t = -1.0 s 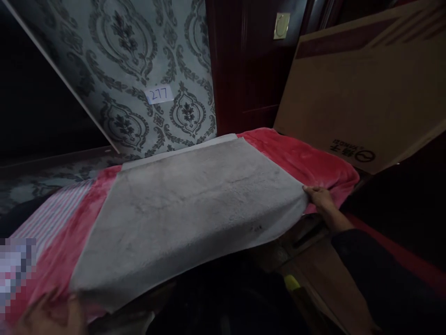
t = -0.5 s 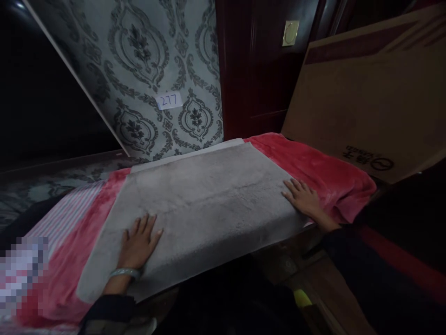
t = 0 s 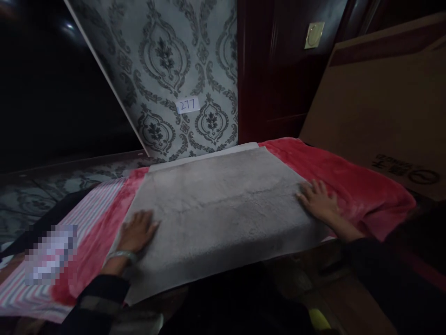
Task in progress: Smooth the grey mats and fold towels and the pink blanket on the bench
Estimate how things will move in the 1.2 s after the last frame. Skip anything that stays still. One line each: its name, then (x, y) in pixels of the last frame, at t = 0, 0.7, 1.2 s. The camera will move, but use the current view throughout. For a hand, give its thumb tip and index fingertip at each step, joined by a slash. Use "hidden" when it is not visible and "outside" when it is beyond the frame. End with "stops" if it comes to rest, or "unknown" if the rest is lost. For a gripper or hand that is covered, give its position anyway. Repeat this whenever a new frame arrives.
left hand: (156, 222)/(153, 212) (165, 195)/(161, 189) (194, 173)/(187, 166)
right hand: (294, 192)/(296, 185) (262, 173)/(261, 167) (237, 162)/(240, 157)

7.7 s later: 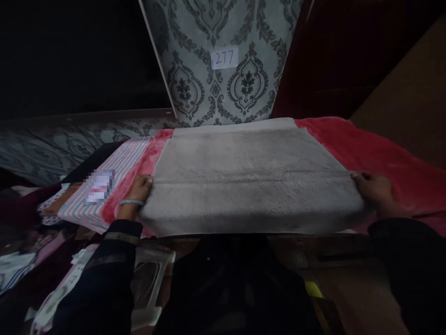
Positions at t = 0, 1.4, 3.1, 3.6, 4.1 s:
grey plush towel: (245, 177) (242, 180) (241, 184) (254, 180) (245, 179)
left hand: (151, 181)/(151, 181) (161, 179)/(159, 172) unknown
right hand: (354, 175)/(349, 176) (342, 176)/(333, 176) (301, 147)/(299, 148) unknown

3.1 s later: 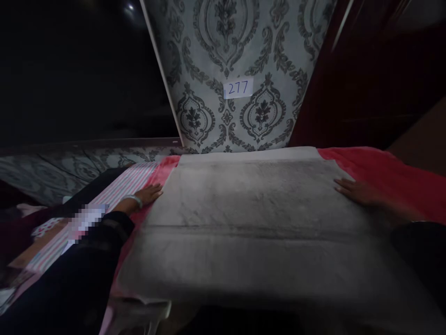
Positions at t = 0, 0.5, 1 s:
grey plush towel: (256, 221) (275, 221) (263, 218)

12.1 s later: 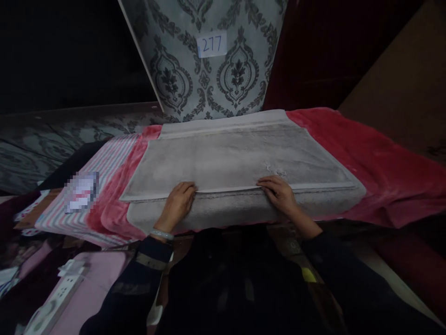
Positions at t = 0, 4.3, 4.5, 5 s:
left hand: (193, 194)/(199, 192) (160, 188)/(160, 179) (195, 194)/(198, 185) (204, 192)/(213, 185)
right hand: (264, 186)/(255, 186) (301, 181)/(295, 174) (293, 188)/(288, 176) (306, 188)/(292, 177)

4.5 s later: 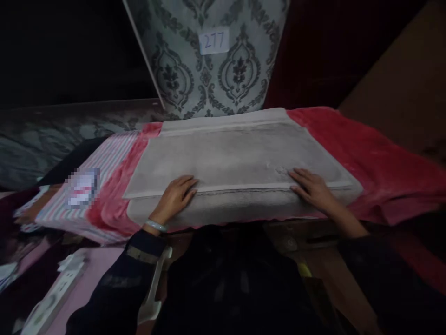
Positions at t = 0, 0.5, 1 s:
left hand: (193, 190)/(196, 181) (203, 188)/(211, 182) (203, 188)/(210, 185)
right hand: (290, 185)/(285, 173) (303, 185)/(289, 174) (303, 181)/(292, 177)

